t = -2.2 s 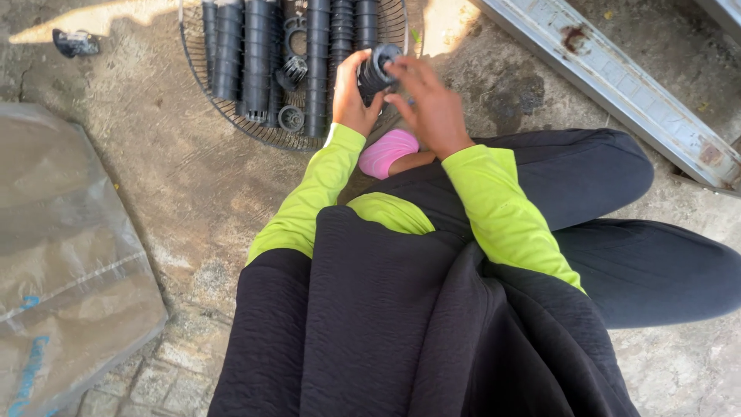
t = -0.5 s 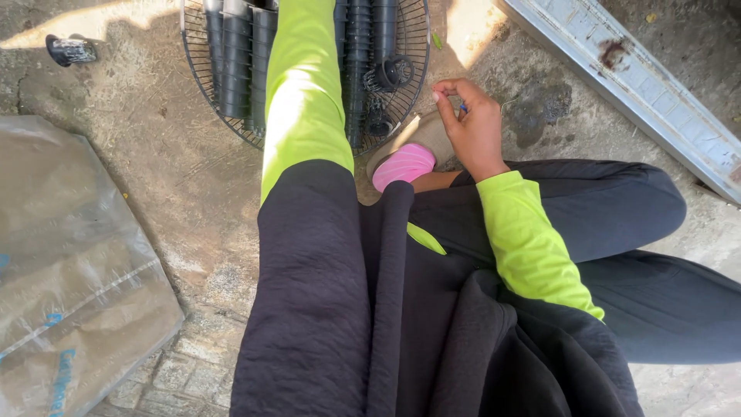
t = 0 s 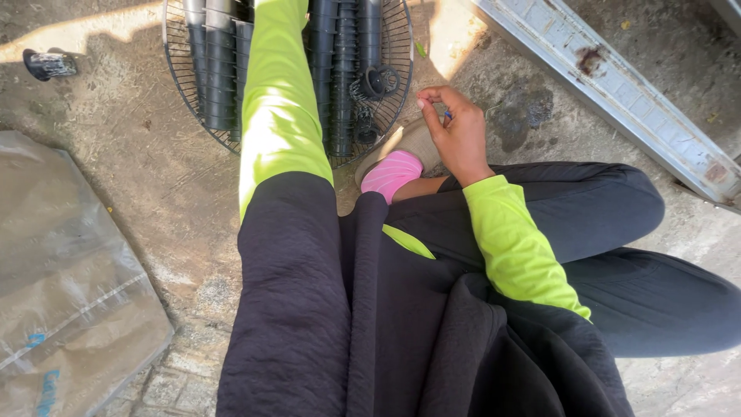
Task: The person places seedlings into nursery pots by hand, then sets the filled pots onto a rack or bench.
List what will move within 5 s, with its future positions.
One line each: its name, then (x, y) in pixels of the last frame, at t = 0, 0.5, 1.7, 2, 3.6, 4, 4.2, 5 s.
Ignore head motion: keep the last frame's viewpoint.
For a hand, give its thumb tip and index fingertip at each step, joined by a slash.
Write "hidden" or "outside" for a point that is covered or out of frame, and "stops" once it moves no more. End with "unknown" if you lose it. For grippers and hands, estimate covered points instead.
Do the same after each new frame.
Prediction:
short stack of black net pots: hidden hidden (417, 45) (424, 49) hidden outside outside outside
single black net pot: (377, 82) (377, 82) (480, 60) (482, 79) outside outside outside outside
right hand: (422, 102)/(422, 95) (420, 107)/(420, 101) (484, 67)/(473, 69) (481, 73)/(491, 66) outside outside outside outside

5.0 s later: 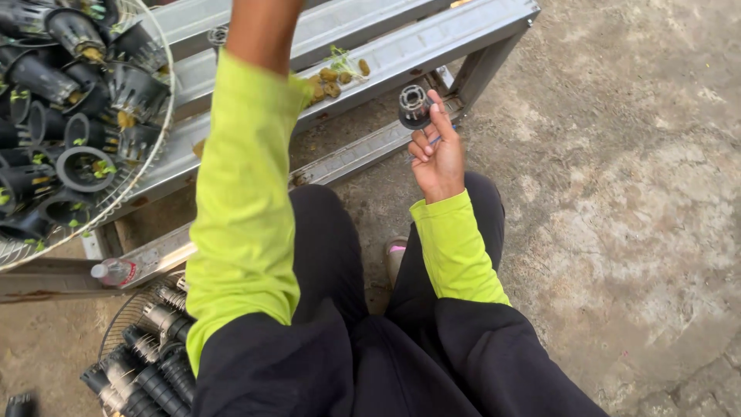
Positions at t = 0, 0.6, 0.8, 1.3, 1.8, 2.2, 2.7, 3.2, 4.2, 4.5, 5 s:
single black net pot: (416, 107) (380, 133) (372, 137) (338, 175) (330, 180) (327, 155) (251, 105) stops
olive-brown rockwool cube: (345, 78) (345, 78) (345, 78) (345, 78) (345, 78) (345, 78) (345, 78) (345, 78) (345, 121) (344, 133) (343, 138)
right hand: (438, 110)/(433, 91) (404, 127)/(394, 111) (397, 130)/(382, 129) (331, 195)/(328, 191) (336, 190)/(332, 191) (332, 161)/(330, 160) (371, 70)/(370, 66) (343, 109)/(348, 95) (356, 135)/(349, 115) (357, 149)/(352, 133) (358, 153)/(355, 136)

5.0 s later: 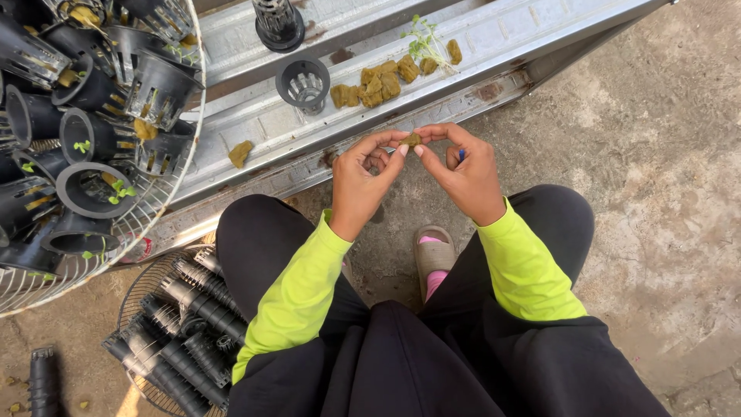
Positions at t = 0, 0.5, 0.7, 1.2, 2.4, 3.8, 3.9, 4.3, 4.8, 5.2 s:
olive-brown rockwool cube: (411, 140) (409, 140) (407, 141) (398, 134) stops
left hand: (405, 152)/(403, 133) (401, 151)/(404, 138) (400, 150)/(402, 139) (390, 137)/(395, 132) (392, 141)/(396, 134) stops
right hand: (420, 153)/(419, 131) (417, 154)/(419, 134) (416, 152)/(423, 133) (458, 47)/(460, 38) (438, 64)/(445, 56) (445, 51)/(438, 47) (440, 53)/(438, 46) (437, 63)/(438, 48) (439, 60)/(440, 51) (445, 57)/(447, 49)

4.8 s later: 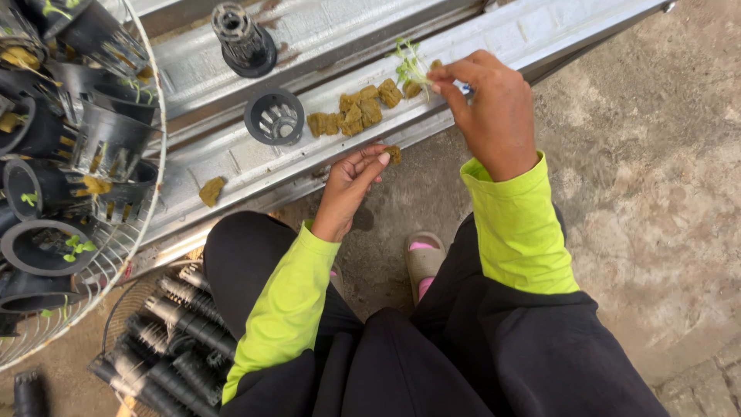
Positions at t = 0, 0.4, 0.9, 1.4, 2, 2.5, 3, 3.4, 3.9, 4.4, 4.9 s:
small green seedling: hidden hidden hidden (437, 43) (451, 33) (457, 33) (452, 35) (442, 54) (436, 47) stops
right hand: (436, 79)/(436, 69) (442, 76)/(444, 68) (439, 73)/(437, 61) (442, 59)/(438, 60) (457, 48)/(452, 52) (463, 46)/(459, 46) (460, 44)/(458, 46) (470, 56)/(466, 41) (474, 55)/(469, 42) (426, 76)/(429, 62) (426, 72)/(431, 66)

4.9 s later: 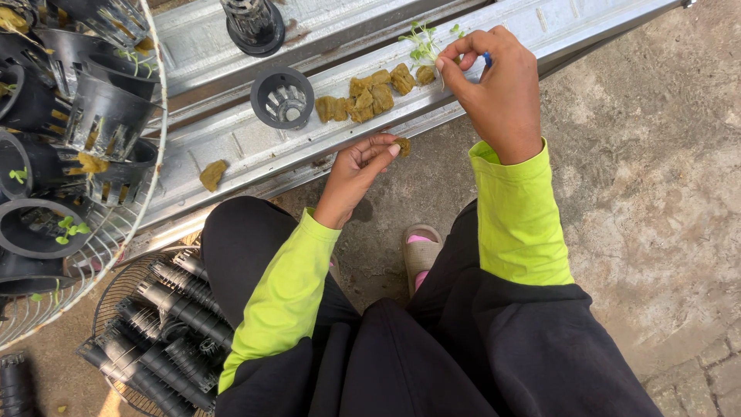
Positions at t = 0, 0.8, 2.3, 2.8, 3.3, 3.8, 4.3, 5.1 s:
olive-brown rockwool cube: (403, 146) (404, 147) (405, 146) (406, 146) (438, 183) (469, 128) stops
left hand: (394, 152)/(397, 143) (395, 153)/(399, 144) (396, 153)/(400, 143) (398, 152)/(401, 143) (430, 179)/(437, 166) (467, 125)/(458, 56) (463, 120)/(443, 48) (466, 118)/(449, 53)
right hand: (443, 62)/(449, 55) (454, 50)/(457, 46) (430, 56)/(440, 48) (451, 56)/(453, 39) (457, 53)/(461, 34) (457, 51)/(462, 31) (454, 51)/(459, 29) (466, 32)/(470, 20)

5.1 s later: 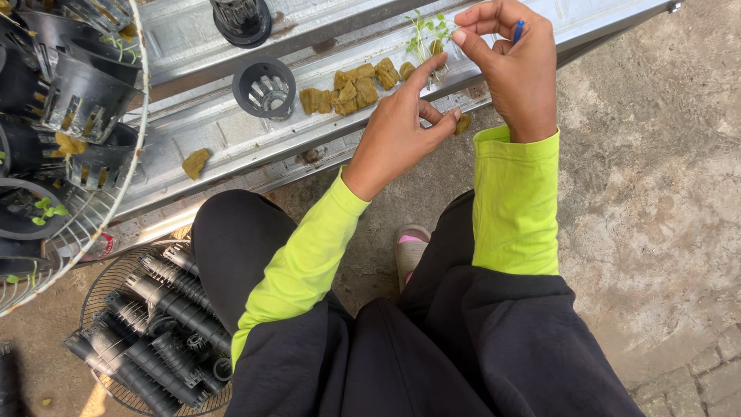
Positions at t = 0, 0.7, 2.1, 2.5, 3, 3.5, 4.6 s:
olive-brown rockwool cube: (461, 122) (459, 118) (401, 72) (405, 72) (400, 75) (396, 73) (375, 133)
small green seedling: (443, 31) (444, 33) (410, 80) (410, 72) (408, 63) (408, 78) (399, 111)
left hand: (460, 117)/(443, 52) (455, 112)/(434, 49) (402, 85)/(402, 71) (404, 87)/(405, 70) (403, 86)/(401, 68) (401, 87)/(398, 69) (375, 146)/(374, 120)
right hand: (458, 32)/(463, 20) (510, 11)/outside (420, 81)/(423, 69) (422, 79)/(425, 67) (426, 83)/(418, 69) (412, 90)/(416, 74) (407, 138)/(411, 124)

